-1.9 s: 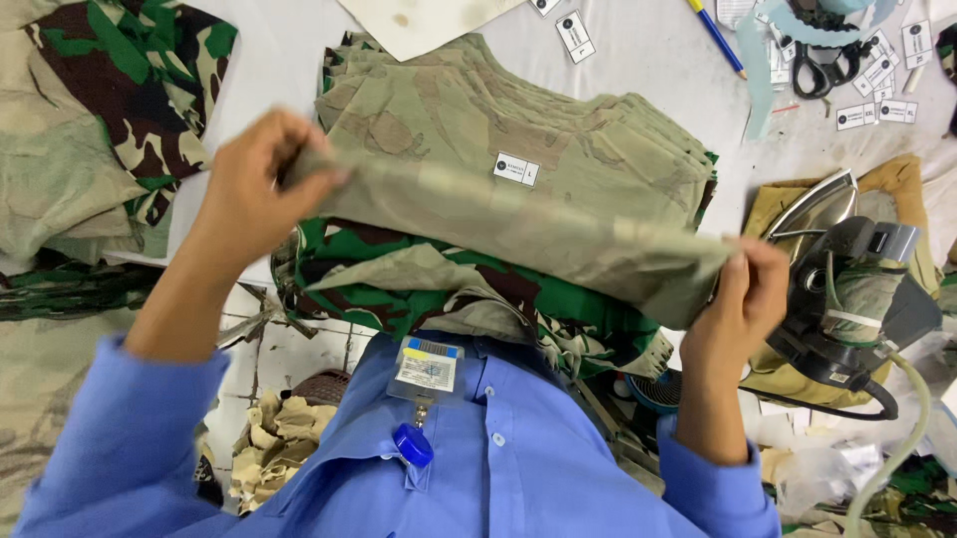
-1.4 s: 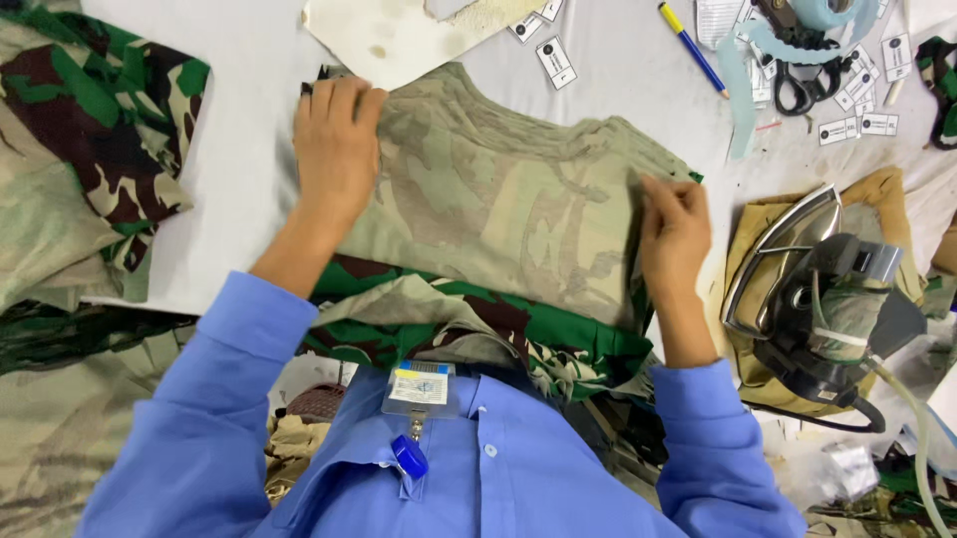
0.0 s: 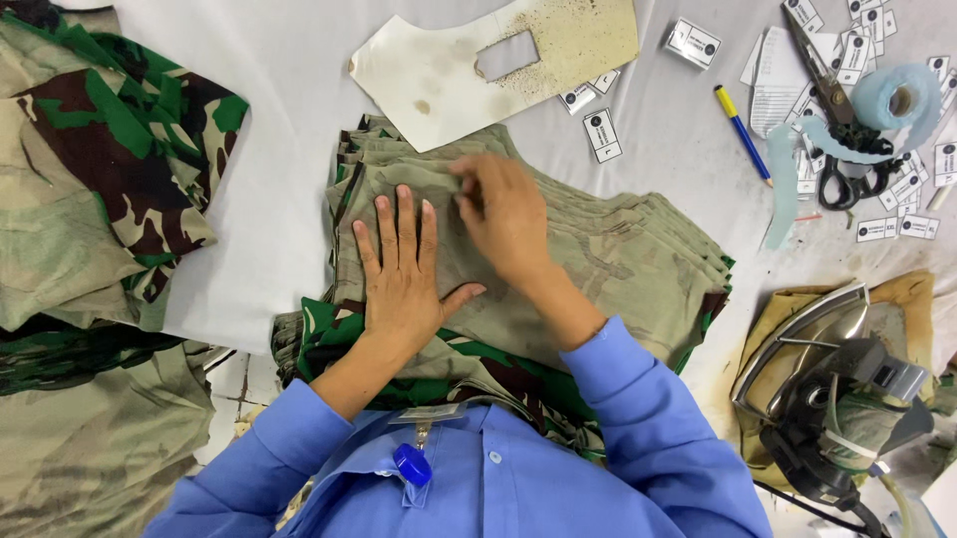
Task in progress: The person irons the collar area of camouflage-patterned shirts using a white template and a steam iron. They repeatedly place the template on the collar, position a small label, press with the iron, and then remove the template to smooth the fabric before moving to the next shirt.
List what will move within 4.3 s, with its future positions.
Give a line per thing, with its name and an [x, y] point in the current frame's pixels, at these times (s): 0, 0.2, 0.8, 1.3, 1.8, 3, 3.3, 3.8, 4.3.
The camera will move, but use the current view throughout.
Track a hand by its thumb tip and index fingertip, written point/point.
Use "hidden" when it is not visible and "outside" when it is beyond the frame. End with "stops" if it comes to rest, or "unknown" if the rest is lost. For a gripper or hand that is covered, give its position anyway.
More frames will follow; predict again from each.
white collar template: [490, 69] [490, 69] [490, 69] [493, 65] [556, 291] [539, 261] stops
camouflage shirt panel: [516, 284] [515, 285] [528, 279] [518, 328] stops
small white size label: [601, 134] [601, 134] [601, 134] [601, 134] [601, 134] [626, 146] [617, 276] [614, 278] [550, 275]
left hand: [486, 288]/[429, 204] [485, 289]/[429, 204] [490, 263]/[484, 175] [382, 38]/[358, 42] [452, 228]/[434, 217] [513, 277]/[508, 227] [516, 276]/[512, 226] [512, 286]/[516, 234] [507, 286]/[511, 232]
right hand: [463, 198]/[458, 176] [519, 165]/[498, 158] [592, 281]/[635, 235] [526, 277]/[550, 230] [658, 302]/[666, 300] [636, 156]/[652, 154] [624, 287]/[628, 288] [619, 287]/[625, 288] [556, 285]/[563, 275]

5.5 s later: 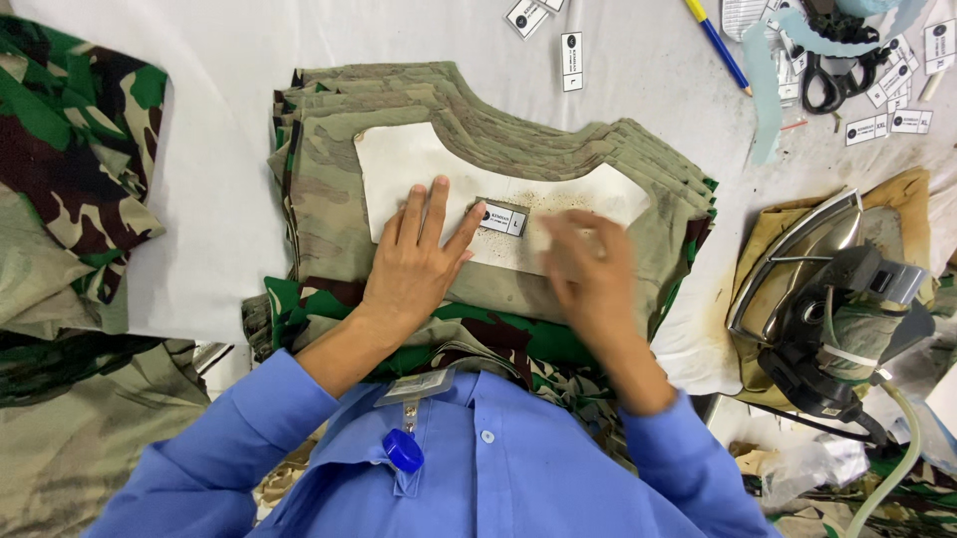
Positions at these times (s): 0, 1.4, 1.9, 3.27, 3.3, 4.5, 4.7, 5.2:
steam iron: [822, 299] [577, 265] [825, 314] stops
camouflage shirt panel: hidden hidden hidden [437, 292] [437, 286] [498, 237] [503, 240] [504, 231]
left hand: [470, 248]/[482, 203] [438, 216]/[422, 171] [359, 166]/[367, 166] [336, 264]/[325, 238] [335, 260]/[325, 238] [487, 248]/[462, 149] [471, 256]/[450, 151] [541, 277]/[551, 181]
right hand: [548, 251]/[540, 218] [556, 303]/[569, 258] [878, 291]/[894, 297] [587, 378]/[583, 368] [582, 385]/[580, 376] [614, 246]/[621, 242] [685, 243]/[717, 223] [726, 219]/[735, 215]

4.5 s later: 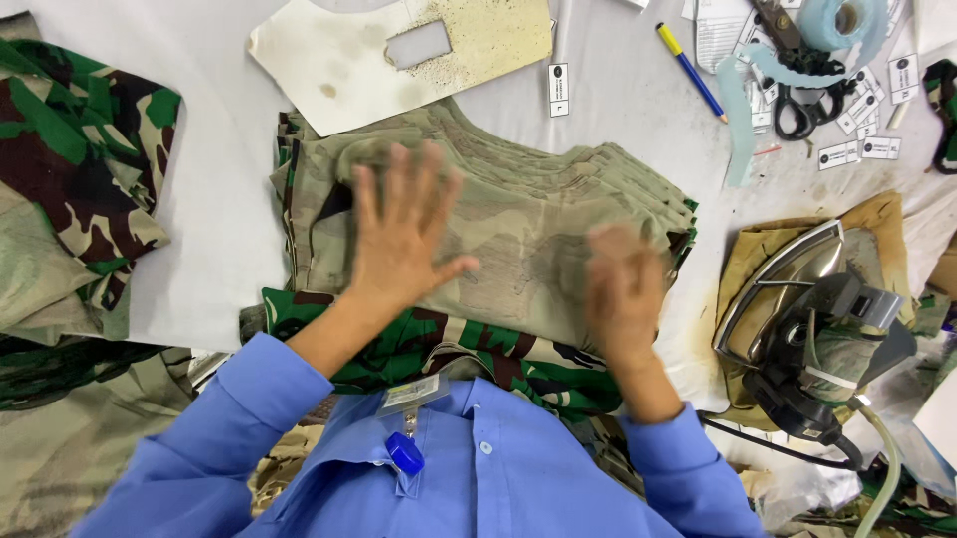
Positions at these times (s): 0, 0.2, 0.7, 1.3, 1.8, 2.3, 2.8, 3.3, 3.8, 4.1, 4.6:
white collar template: [405, 55] [405, 55] [405, 55] [405, 55] [412, 56] [505, 202] [513, 232] [511, 231] stops
camouflage shirt panel: [493, 251] [498, 254] [498, 246] [495, 295] stops
small white size label: [558, 90] [558, 90] [558, 90] [558, 90] [558, 90] [558, 90] [558, 90] [558, 90] [590, 103] [597, 244] [599, 242]
left hand: [482, 260]/[460, 167] [467, 268]/[449, 168] [534, 290]/[544, 198] [461, 280]/[467, 195] [323, 76]/[262, 54] [385, 200]/[362, 159] [420, 184]/[402, 137] [488, 253]/[487, 201] [490, 250]/[484, 197] [499, 256]/[490, 204] [497, 254]/[489, 205]
right hand: [603, 262]/[610, 258] [671, 261]/[700, 241] [711, 239]/[719, 235] [597, 224]/[608, 187] [496, 151]/[495, 111] [736, 275]/[651, 232] [621, 250]/[629, 271] [634, 239]/[661, 238] [589, 122]/[607, 106] [617, 251]/[605, 247] [618, 248]/[608, 245]

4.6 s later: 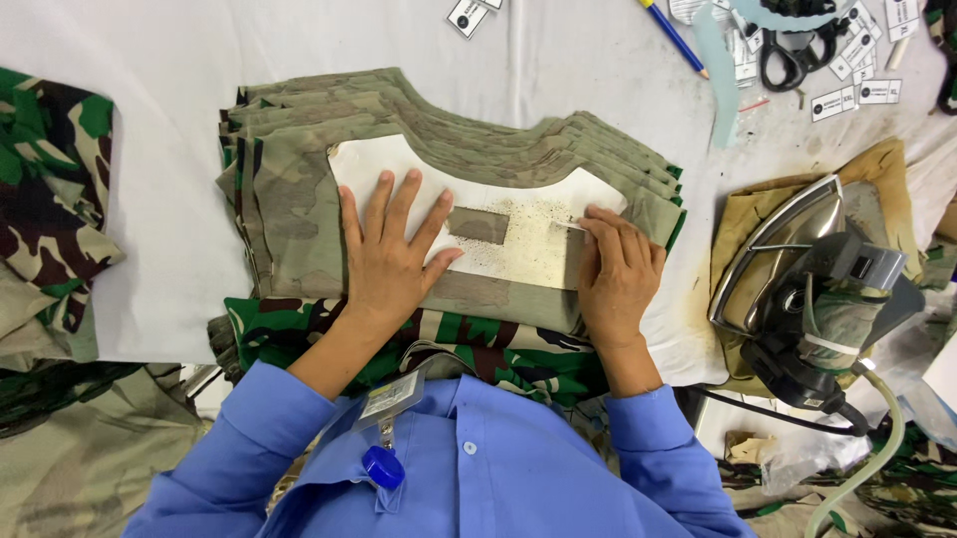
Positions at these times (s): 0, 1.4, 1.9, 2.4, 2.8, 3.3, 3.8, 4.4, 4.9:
white collar template: [480, 218] [480, 218] [480, 218] [480, 218] [480, 218] [471, 228] [464, 232] [251, 107] [251, 107]
steam iron: [803, 287] [803, 287] [791, 292] [571, 269] [551, 270] [802, 296] stops
small white size label: [568, 224] [481, 228] stops
left hand: [463, 246]/[448, 194] [455, 256]/[459, 213] [445, 263]/[455, 211] [448, 261]/[453, 213] [415, 233]/[407, 188] [342, 177]/[313, 164] [354, 212]/[332, 201] [321, 382]/[333, 366] [286, 334]/[311, 321]
right hand: [591, 228]/[580, 226] [550, 253]/[535, 228] [830, 272]/[858, 284] [541, 302]/[554, 250] [522, 308]/[530, 256] [845, 266]/[916, 256] [560, 299]/[562, 275] [546, 393]/[539, 384] [546, 423]/[559, 422]

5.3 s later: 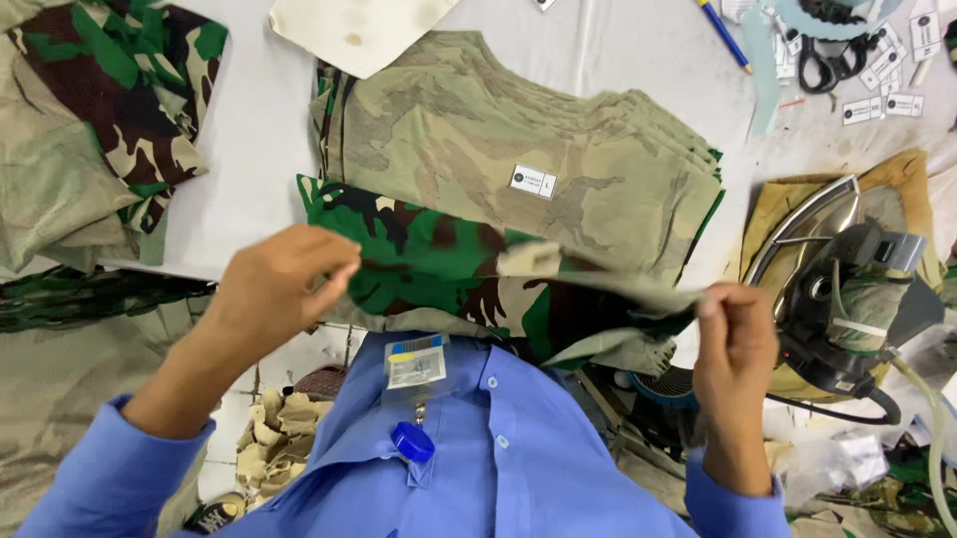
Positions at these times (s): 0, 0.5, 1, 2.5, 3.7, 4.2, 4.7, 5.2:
white collar template: [363, 25] [363, 25] [363, 25] outside [529, 144] [516, 124] stops
camouflage shirt panel: [516, 276] [519, 168] [532, 160] [513, 140] stops
small white size label: hidden outside outside outside outside outside outside [600, 12]
left hand: [351, 271]/[357, 264] [433, 121]/[418, 93] [482, 187]/[461, 96] outside [501, 187]/[504, 127] [503, 182]/[500, 116] [498, 186]/[495, 117] [499, 175]/[493, 124]
right hand: [711, 301]/[707, 300] [653, 185]/[664, 178] [607, 206]/[608, 188] [568, 195]/[559, 172] [620, 188]/[626, 166] outside [583, 21]/[598, 4] [622, 21]/[622, 14]

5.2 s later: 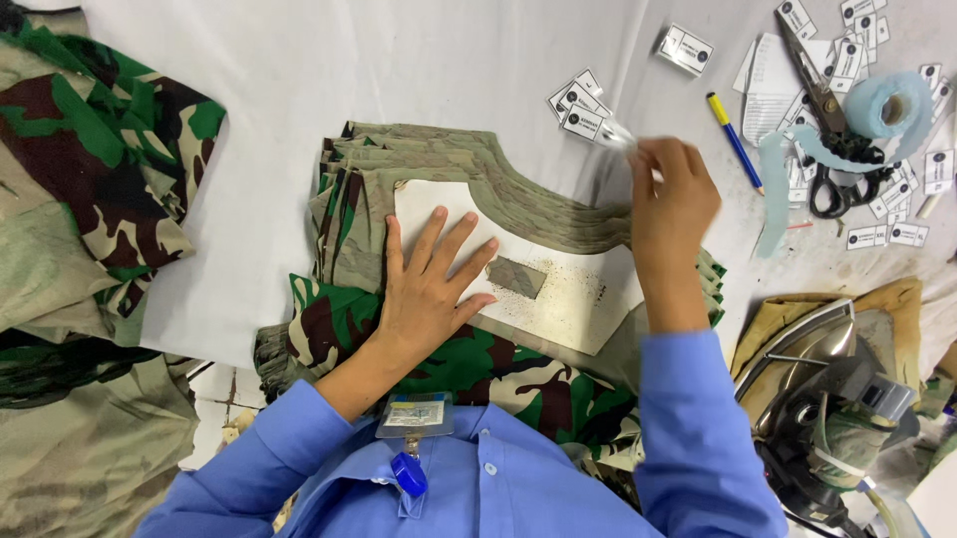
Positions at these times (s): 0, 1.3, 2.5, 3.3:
white collar template: [517, 271] [517, 271] [517, 271] [524, 289]
steam iron: [825, 407] [825, 407] [591, 333] [820, 401]
small white size label: [616, 138] [517, 280] [510, 279] [510, 279]
left hand: [497, 294]/[496, 245] [476, 309]/[499, 266] [476, 306]/[490, 273] [404, 211]/[399, 204]
right hand: [638, 152]/[639, 148] [754, 375]/[768, 325] [566, 367]/[585, 330] [855, 387]/[914, 397]

